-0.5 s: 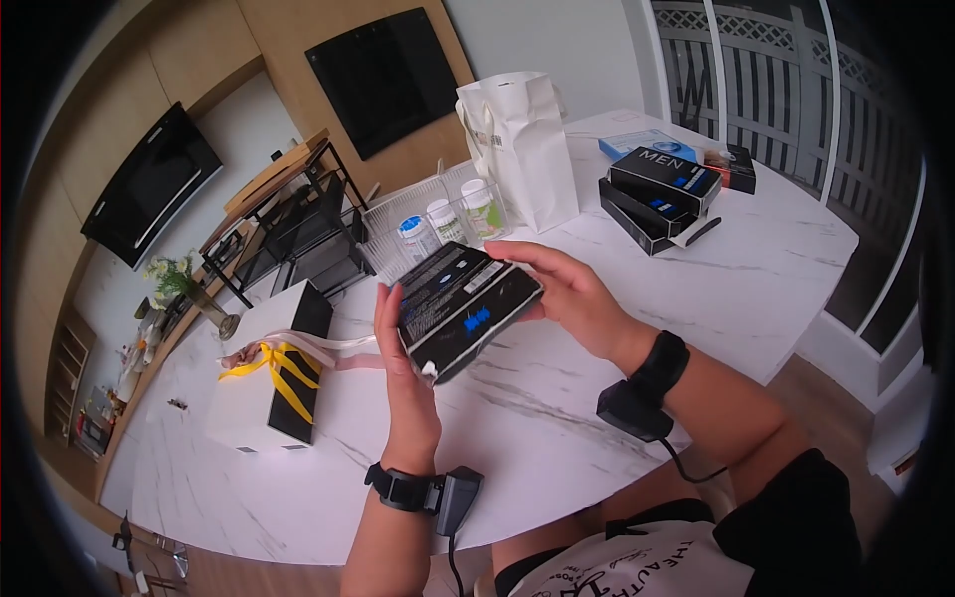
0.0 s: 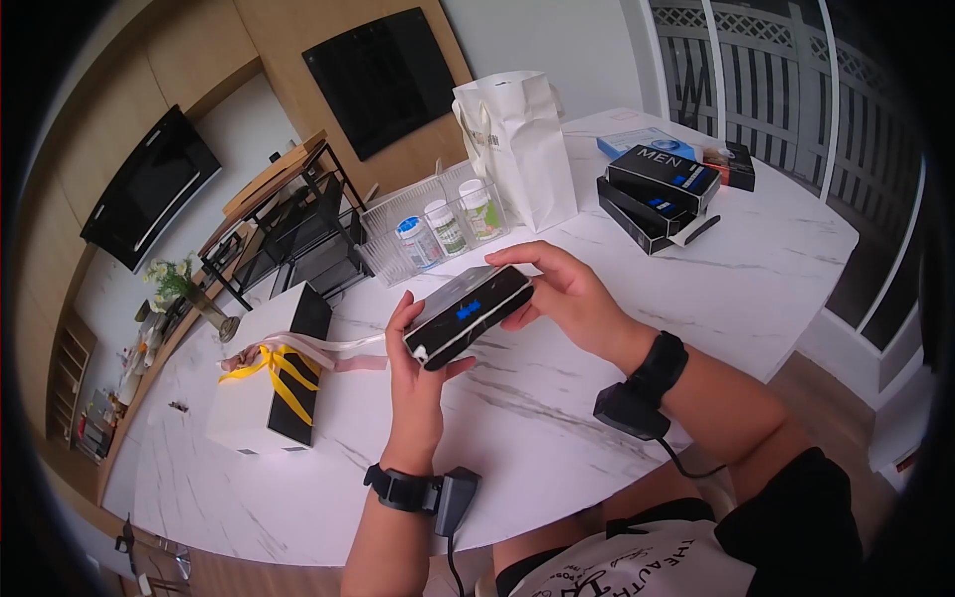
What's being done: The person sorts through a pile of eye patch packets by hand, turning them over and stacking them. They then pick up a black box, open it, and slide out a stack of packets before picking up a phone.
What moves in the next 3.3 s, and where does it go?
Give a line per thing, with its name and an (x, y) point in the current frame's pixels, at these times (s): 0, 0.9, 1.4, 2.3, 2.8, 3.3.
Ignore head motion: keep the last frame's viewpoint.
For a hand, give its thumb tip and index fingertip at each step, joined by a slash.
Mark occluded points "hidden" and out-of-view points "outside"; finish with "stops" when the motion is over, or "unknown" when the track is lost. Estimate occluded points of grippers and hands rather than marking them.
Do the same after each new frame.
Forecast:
black MEN box with blue logo: (469, 312) (476, 325) (477, 325) (497, 330) (497, 341) (504, 326)
left hand: (437, 338)/(413, 297) (459, 365)/(439, 307) (465, 363)/(443, 309) (476, 357)/(448, 324) (449, 345)/(440, 310) (500, 378)/(476, 332)
right hand: (527, 285)/(495, 263) (505, 345)/(469, 329) (510, 342)/(475, 332) (516, 320)/(515, 296) (506, 311)/(501, 289) (519, 296)/(521, 266)

